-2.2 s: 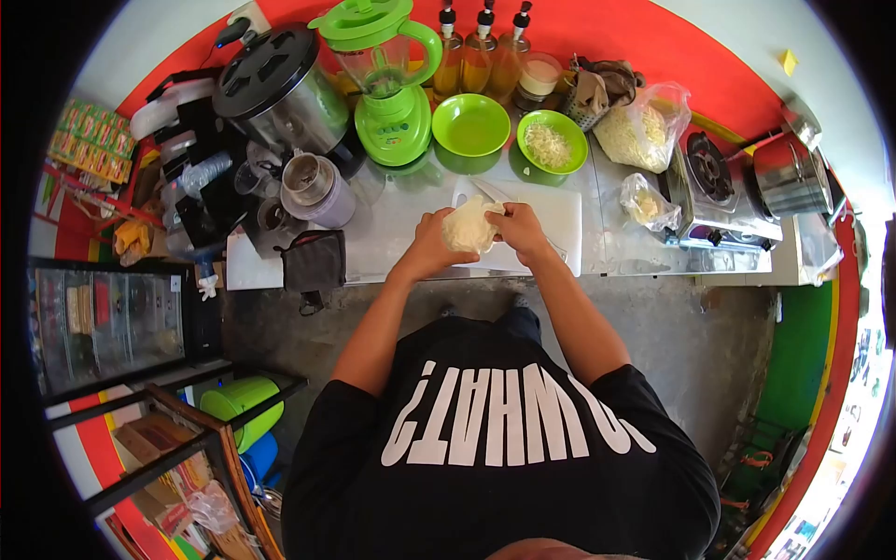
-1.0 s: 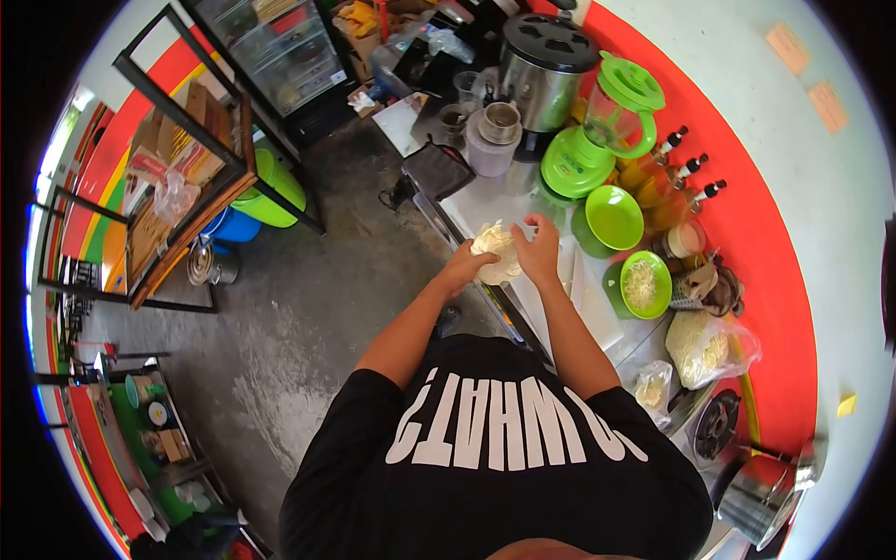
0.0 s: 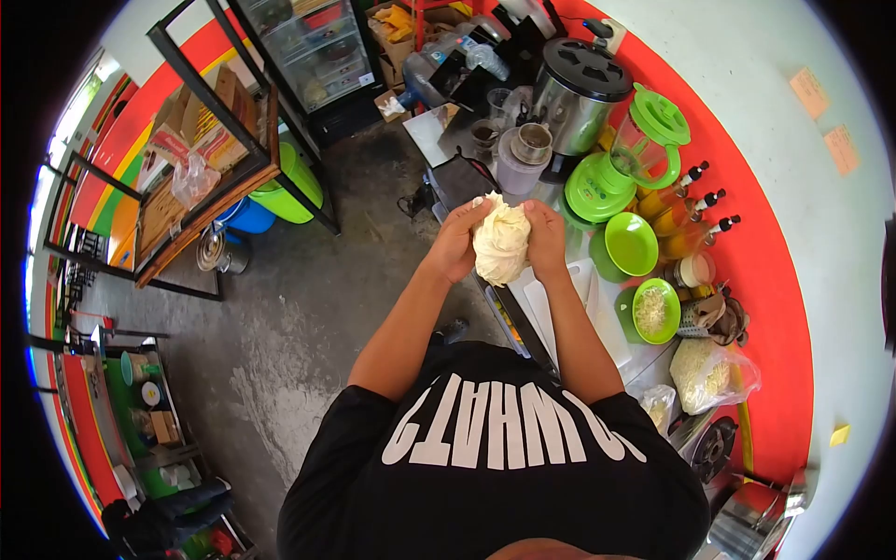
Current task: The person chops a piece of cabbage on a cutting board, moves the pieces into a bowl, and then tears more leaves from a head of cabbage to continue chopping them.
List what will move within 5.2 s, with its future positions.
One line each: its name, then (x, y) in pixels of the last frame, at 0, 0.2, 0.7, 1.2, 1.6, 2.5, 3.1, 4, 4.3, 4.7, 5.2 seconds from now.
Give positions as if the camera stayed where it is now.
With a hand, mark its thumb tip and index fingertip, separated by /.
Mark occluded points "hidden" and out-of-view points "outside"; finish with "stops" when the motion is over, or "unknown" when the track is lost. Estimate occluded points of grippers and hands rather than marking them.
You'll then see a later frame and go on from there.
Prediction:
pale cabbage head: (501, 241) (521, 239) (552, 244) (561, 246) (566, 246) (544, 255) (531, 220) stops
large cabbage leaf: hidden hidden hidden hidden hidden (498, 235) (451, 215) (569, 291) (572, 293) (570, 293) (576, 304)
kitchen knife: (587, 294) (587, 294) (587, 294) (587, 294) (587, 294) (587, 294) (587, 294) (590, 318) (586, 332) (589, 334) (592, 325)
left hand: (487, 203)/(501, 206) (510, 205)/(522, 205) (541, 254)/(551, 219) (551, 254)/(559, 218) (554, 267)/(560, 232) (506, 235)/(508, 221) (452, 219)/(452, 207) (554, 302)/(576, 301) (557, 318)/(579, 308) (574, 275)/(589, 266) (582, 287)/(585, 284)
right hand: (522, 202)/(510, 215) (548, 203)/(533, 214) (579, 213)/(565, 226) (593, 219)/(580, 233) (595, 221)/(596, 244) (559, 248)/(559, 262) (542, 217)/(542, 228) (580, 349)/(594, 352) (573, 360)/(586, 355) (567, 356)/(579, 353) (571, 345)/(576, 351)

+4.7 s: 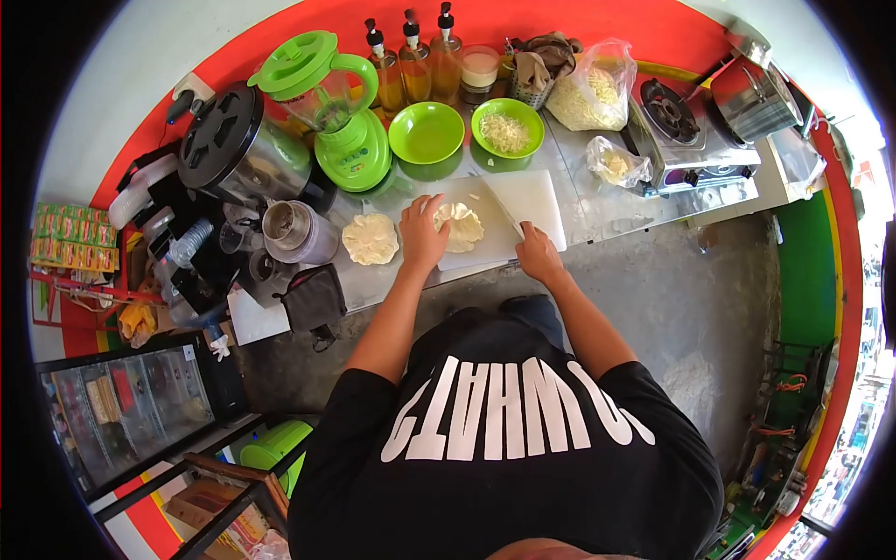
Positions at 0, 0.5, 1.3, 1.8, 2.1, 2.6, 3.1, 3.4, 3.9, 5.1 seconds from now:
large cabbage leaf: (459, 227) (473, 219) (471, 211) (471, 213) (471, 212) (470, 225) (466, 232) (462, 229) (423, 219) (418, 219)
kitchen knife: (508, 214) (500, 208) (474, 206) (473, 208) (470, 208) (476, 213) (477, 220) (473, 210) (473, 212) (528, 218)
left hand: (441, 216)/(436, 196) (456, 208)/(453, 202) (451, 202)/(451, 203) (449, 206)/(451, 207) (453, 208)/(454, 204) (450, 220)/(451, 210) (453, 222)/(454, 211) (446, 223)/(447, 211) (405, 218)/(404, 198) (493, 213)/(497, 200)
right hand: (524, 244)/(524, 229) (514, 237)/(522, 232) (492, 241)/(504, 238) (495, 240)/(500, 235) (485, 237)/(493, 233) (496, 249)/(505, 244) (495, 258)/(499, 250) (494, 248)/(498, 241) (488, 250)/(499, 242) (545, 242)/(549, 233)

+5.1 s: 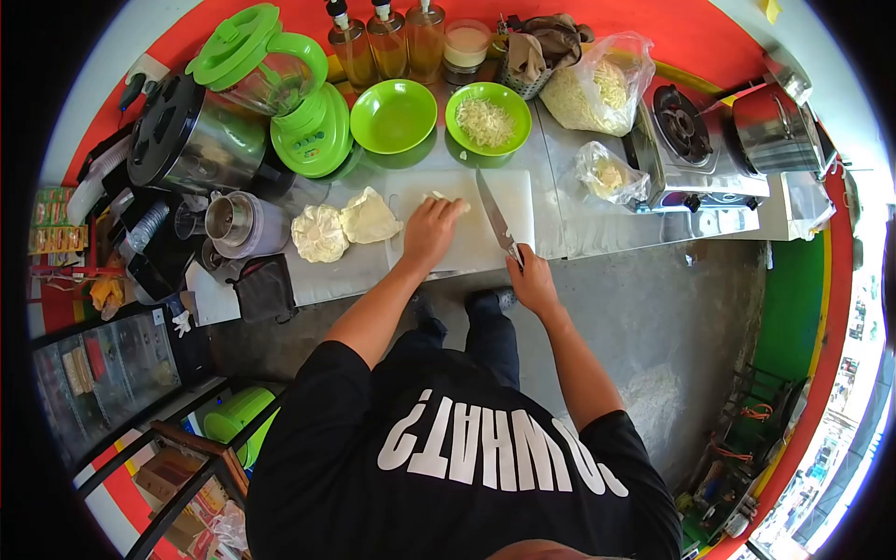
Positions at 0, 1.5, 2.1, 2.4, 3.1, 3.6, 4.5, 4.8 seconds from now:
kitchen knife: (498, 223) (484, 225) (475, 221) (474, 220) (472, 226) (470, 221) (466, 228) (466, 231)
left hand: (455, 218)/(462, 203) (462, 232)/(469, 222) stops
right hand: (510, 257)/(518, 246) (496, 264)/(513, 267) (485, 265)/(491, 263) (479, 261)/(487, 259) (475, 270)/(481, 265) (473, 267)/(481, 258) (468, 270)/(474, 267) (467, 271)/(473, 268)

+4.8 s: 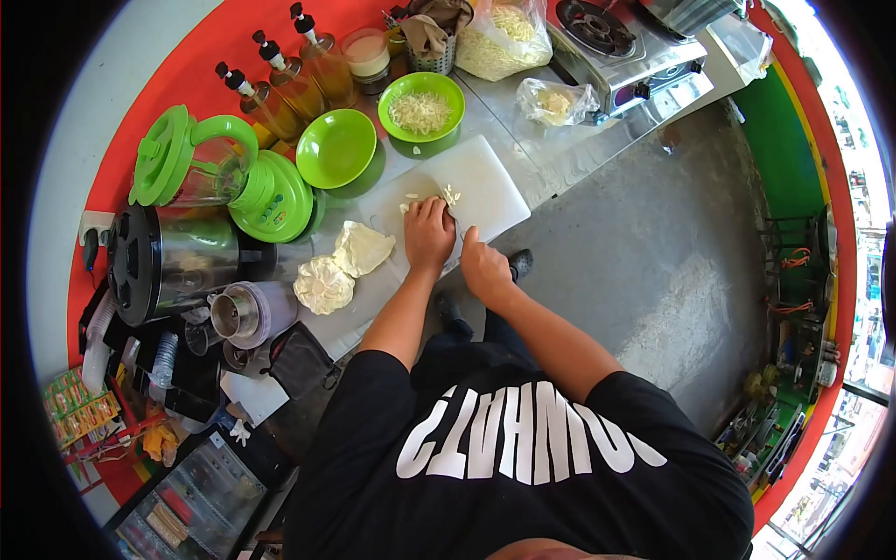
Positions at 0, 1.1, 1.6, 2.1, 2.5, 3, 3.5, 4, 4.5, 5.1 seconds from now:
kitchen knife: (452, 216) (449, 214) (447, 212) (448, 214) (448, 214) (447, 215) (468, 200) (451, 207) stops
right hand: (472, 250)/(475, 245) (470, 251)/(474, 244) (469, 244)/(473, 236) (468, 249)/(472, 243) (469, 249)/(473, 244) (467, 246)/(470, 240) (497, 246)/(498, 235) (486, 242)/(488, 236) (481, 233)/(484, 228) (477, 244)/(480, 237)

